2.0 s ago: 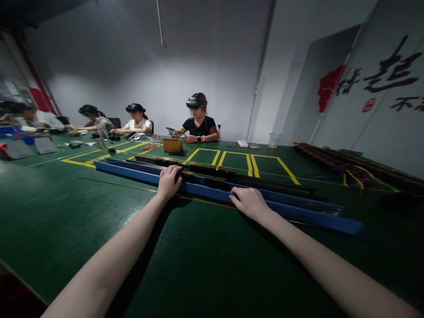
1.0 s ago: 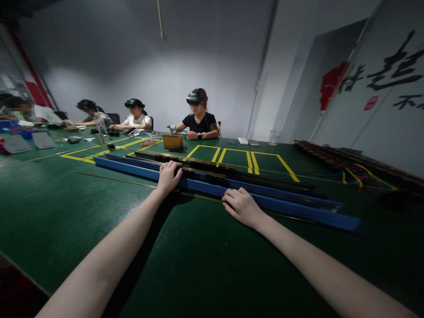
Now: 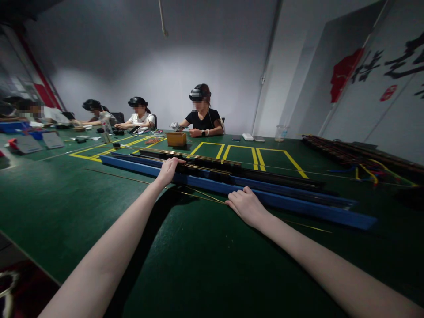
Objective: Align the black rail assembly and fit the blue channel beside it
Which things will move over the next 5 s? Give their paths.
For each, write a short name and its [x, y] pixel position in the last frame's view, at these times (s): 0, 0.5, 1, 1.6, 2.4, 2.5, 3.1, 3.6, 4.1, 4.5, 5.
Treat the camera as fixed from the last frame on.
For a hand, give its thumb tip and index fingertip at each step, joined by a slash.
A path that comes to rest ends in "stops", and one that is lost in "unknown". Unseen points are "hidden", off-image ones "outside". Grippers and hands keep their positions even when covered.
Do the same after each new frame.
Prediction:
long thin brass wire: [203, 197] [202, 198] [203, 199] [202, 199] [227, 205] [237, 208] [246, 207] [241, 202] [234, 199] [237, 193] [246, 180]
left hand: [176, 158]/[185, 163] [177, 159]/[186, 164] [179, 161]/[186, 164] [180, 163]/[186, 164] [182, 166]/[186, 164] [183, 167]/[186, 164] [184, 171]/[186, 164] [129, 169]/[126, 168] unknown
right hand: [226, 201]/[231, 204] [227, 203]/[229, 207] [228, 206]/[230, 208] [229, 205]/[227, 207] [271, 215]/[269, 217] [281, 218]/[280, 221] [311, 223]/[308, 224] [312, 218]/[313, 221] [314, 215]/[316, 218] [328, 208]/[327, 206] [329, 206]/[334, 189]

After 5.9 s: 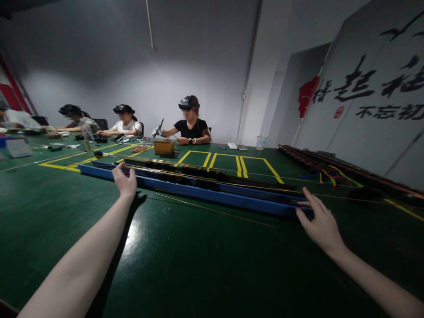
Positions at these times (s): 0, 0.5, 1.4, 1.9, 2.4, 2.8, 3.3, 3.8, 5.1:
left hand: [132, 168]/[124, 163] [160, 170]/[157, 159] [209, 190]/[216, 177] [210, 188]/[216, 177] [208, 187]/[213, 177] [205, 183]/[209, 177] [205, 182]/[208, 177] [206, 183]/[209, 178] [199, 180]/[203, 178]

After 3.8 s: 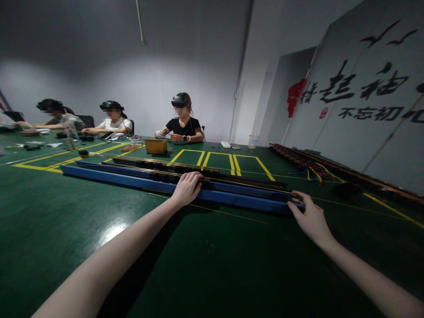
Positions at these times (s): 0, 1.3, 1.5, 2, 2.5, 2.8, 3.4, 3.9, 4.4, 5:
right hand: [289, 201]/[292, 192] [289, 201]/[291, 192] [290, 201]/[291, 191] [290, 201]/[290, 191] [288, 201]/[289, 190] [286, 202]/[289, 190] [286, 202]/[293, 188] [285, 202]/[287, 190] [278, 207]/[278, 190] [281, 205]/[283, 189]

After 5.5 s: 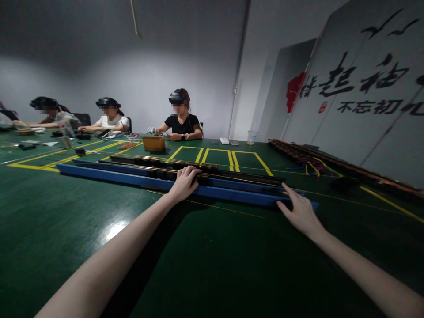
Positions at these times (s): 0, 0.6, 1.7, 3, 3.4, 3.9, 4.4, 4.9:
left hand: [196, 180]/[201, 171] [195, 180]/[202, 172] [174, 171]/[178, 171] [174, 169]/[177, 169] stops
right hand: [278, 199]/[281, 183] [277, 200]/[282, 183] [286, 195]/[288, 183] [279, 199]/[280, 184] [290, 194]/[289, 187] [299, 193]/[297, 188] [296, 193]/[296, 187] [285, 196]/[282, 186]

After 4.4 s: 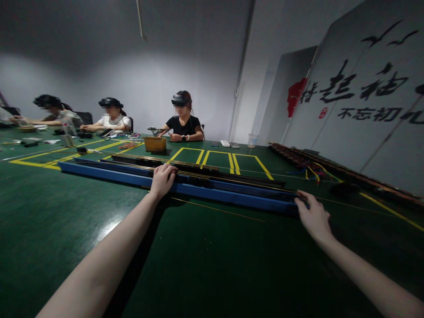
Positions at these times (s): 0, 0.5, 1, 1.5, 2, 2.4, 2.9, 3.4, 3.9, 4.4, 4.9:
left hand: [174, 171]/[177, 171] [172, 170]/[176, 170] [171, 170]/[174, 171] [168, 170]/[171, 170] [167, 169]/[170, 169] [156, 167]/[158, 167] [155, 168]/[158, 169] [154, 168]/[158, 167] [146, 166]/[148, 163] [150, 166]/[154, 166] [182, 177]/[187, 172]
right hand: [297, 197]/[296, 192] [285, 200]/[283, 190] [294, 198]/[297, 190] [294, 198]/[292, 189] [291, 198]/[290, 190] [281, 202]/[278, 189] [290, 197]/[295, 187] [294, 197]/[296, 190] [283, 201]/[282, 190] [280, 202]/[280, 190] [279, 202]/[279, 190]

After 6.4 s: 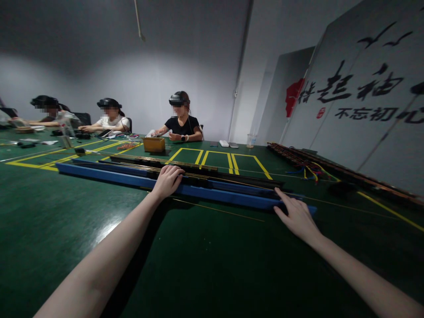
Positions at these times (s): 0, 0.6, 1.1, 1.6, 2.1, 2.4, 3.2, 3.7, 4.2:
long thin brass wire: [228, 182] [226, 183] [225, 183] [225, 181] [224, 180] [224, 181] [220, 181] [212, 179] [210, 178]
left hand: [181, 175]/[185, 173] [191, 182]/[196, 174] [193, 181]/[197, 173] [198, 183]/[202, 174] [201, 182]/[205, 176] [199, 182]/[204, 175] [191, 181]/[196, 174] [178, 173]/[181, 173] [186, 178]/[191, 174]

